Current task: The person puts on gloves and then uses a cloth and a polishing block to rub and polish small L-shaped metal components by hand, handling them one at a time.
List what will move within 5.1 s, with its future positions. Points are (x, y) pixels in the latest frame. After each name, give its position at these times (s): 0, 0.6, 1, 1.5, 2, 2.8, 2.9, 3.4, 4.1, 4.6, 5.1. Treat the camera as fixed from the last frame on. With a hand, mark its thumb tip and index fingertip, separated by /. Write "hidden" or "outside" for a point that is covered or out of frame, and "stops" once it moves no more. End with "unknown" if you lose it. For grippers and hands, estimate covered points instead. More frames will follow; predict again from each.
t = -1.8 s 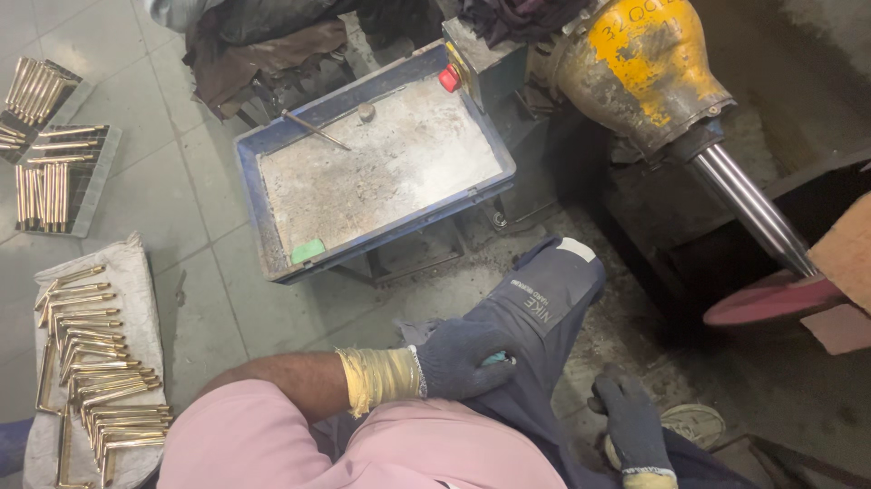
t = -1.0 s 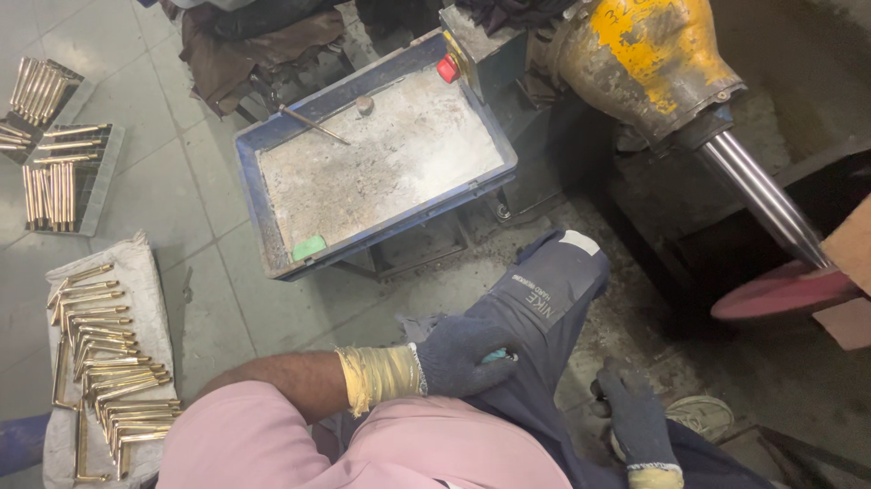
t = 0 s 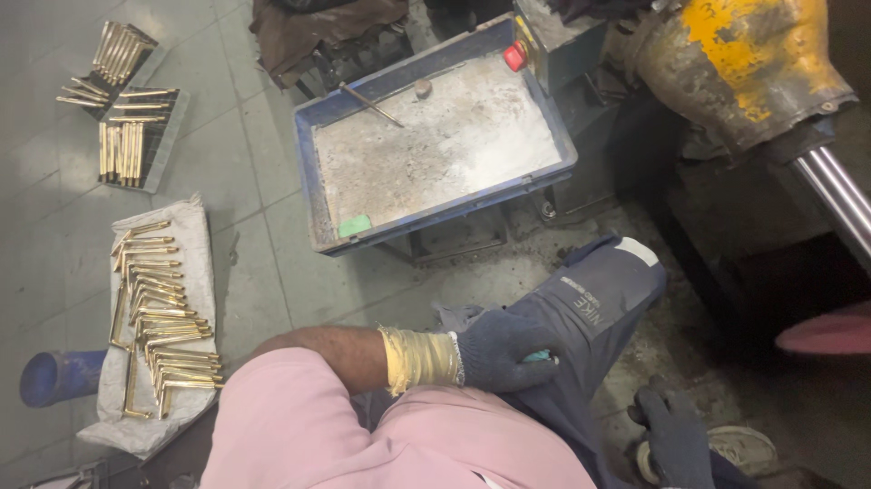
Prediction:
right hand: (646, 400)/(639, 396) (634, 414)/(627, 406) (638, 406)/(638, 395) (636, 410)/(633, 397) (635, 399)/(636, 390) (634, 410)/(631, 403) (633, 402)/(630, 407) stops

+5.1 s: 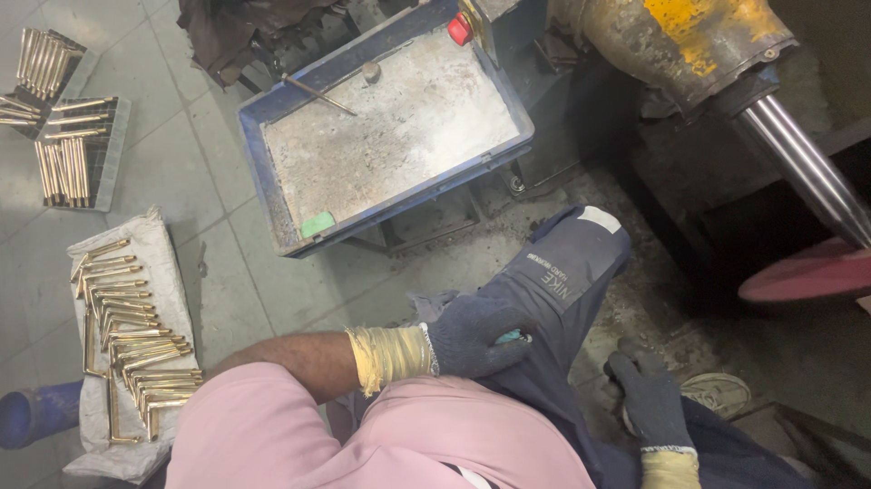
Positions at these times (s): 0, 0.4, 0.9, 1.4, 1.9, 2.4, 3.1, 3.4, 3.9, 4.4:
right hand: (615, 369)/(610, 365) (611, 371)/(610, 360) (616, 357)/(621, 347) (613, 373)/(610, 364) (613, 366)/(613, 354) (611, 370)/(609, 359) (616, 357)/(623, 347) (609, 362)/(614, 363) stops

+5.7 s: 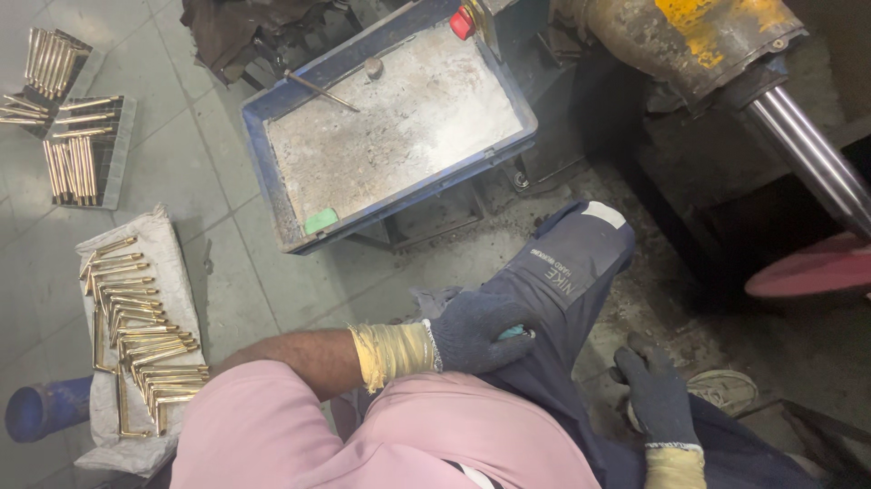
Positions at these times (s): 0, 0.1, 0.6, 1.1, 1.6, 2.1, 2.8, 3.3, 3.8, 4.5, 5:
right hand: (623, 354)/(621, 361) (619, 354)/(619, 369) (616, 354)/(615, 351) (618, 360)/(615, 358) (620, 368)/(617, 370) (625, 361)/(621, 354) (614, 363)/(617, 365) (614, 372)/(610, 356) (615, 362)/(613, 350) (610, 370)/(611, 364) (608, 373)/(607, 362)

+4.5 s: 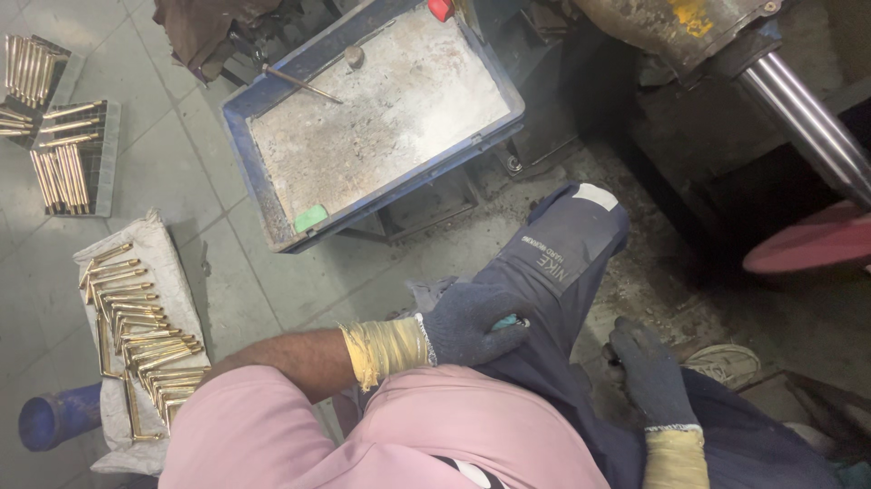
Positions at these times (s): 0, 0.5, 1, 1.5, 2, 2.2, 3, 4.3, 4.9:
right hand: (614, 356)/(615, 350) (613, 359)/(612, 348) (615, 353)/(611, 341) (616, 337)/(615, 328) (616, 338)/(614, 342) (613, 343)/(611, 342) (614, 344)/(616, 343) (616, 356)/(615, 342) (615, 352)/(613, 341)

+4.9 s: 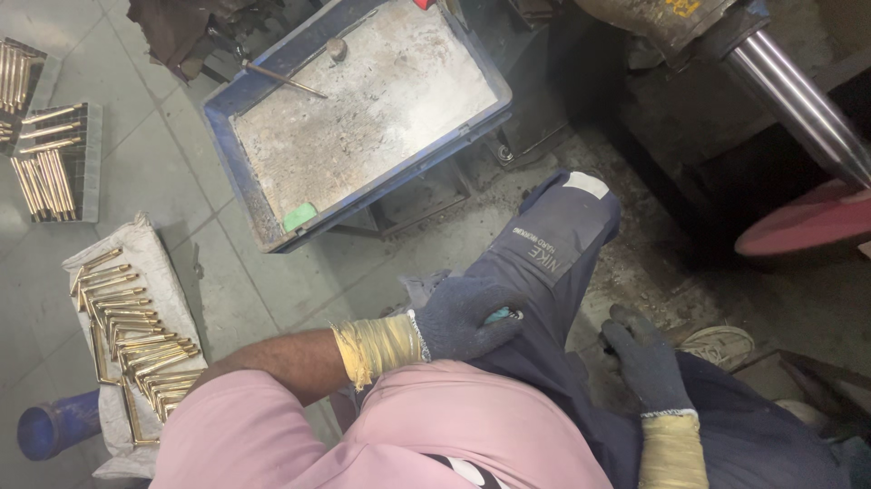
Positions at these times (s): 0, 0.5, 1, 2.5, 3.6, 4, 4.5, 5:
right hand: (609, 343)/(606, 332) (607, 345)/(607, 338) (607, 343)/(607, 338) (609, 330)/(608, 328) (608, 326)/(606, 311) (607, 342)/(602, 330) (607, 337)/(609, 339) (604, 341)/(601, 335)

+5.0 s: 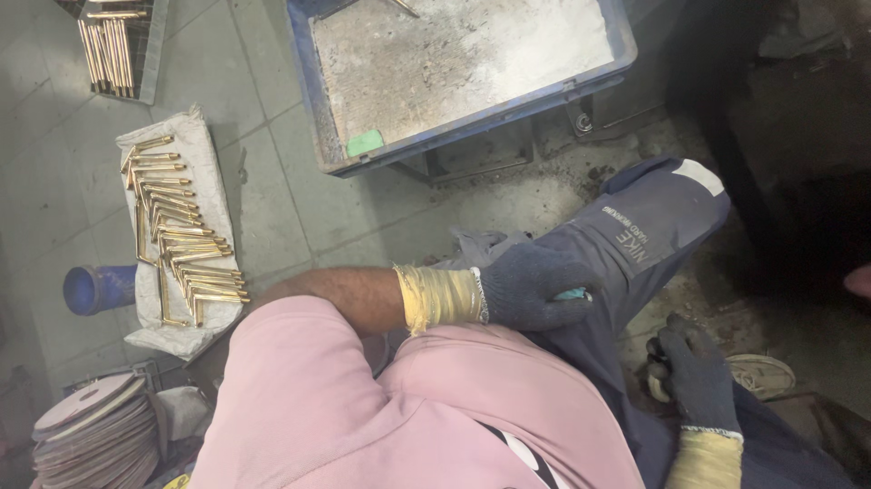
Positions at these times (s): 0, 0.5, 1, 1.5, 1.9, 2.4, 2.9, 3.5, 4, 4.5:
small teal polishing block: (572, 293) (571, 291) (570, 292) (568, 293) (567, 294) (567, 293) (517, 275) (574, 289) (609, 290) (602, 291)
left hand: (584, 308)/(597, 287) (585, 308)/(596, 286) (584, 307)/(594, 288) (581, 308)/(594, 289) (580, 308)/(592, 287) (582, 309)/(592, 288) (537, 282)/(547, 261) (591, 299)/(599, 281) (629, 306)/(641, 282) (622, 308)/(630, 287)
right hand: (661, 348)/(657, 342) (657, 357)/(661, 341) (661, 350)/(659, 345) (665, 353)/(666, 345) (664, 351)/(662, 336) (663, 344)/(663, 332) (604, 303)/(603, 285) (652, 328)/(650, 305) (674, 359)/(685, 336) (682, 345)/(677, 335)

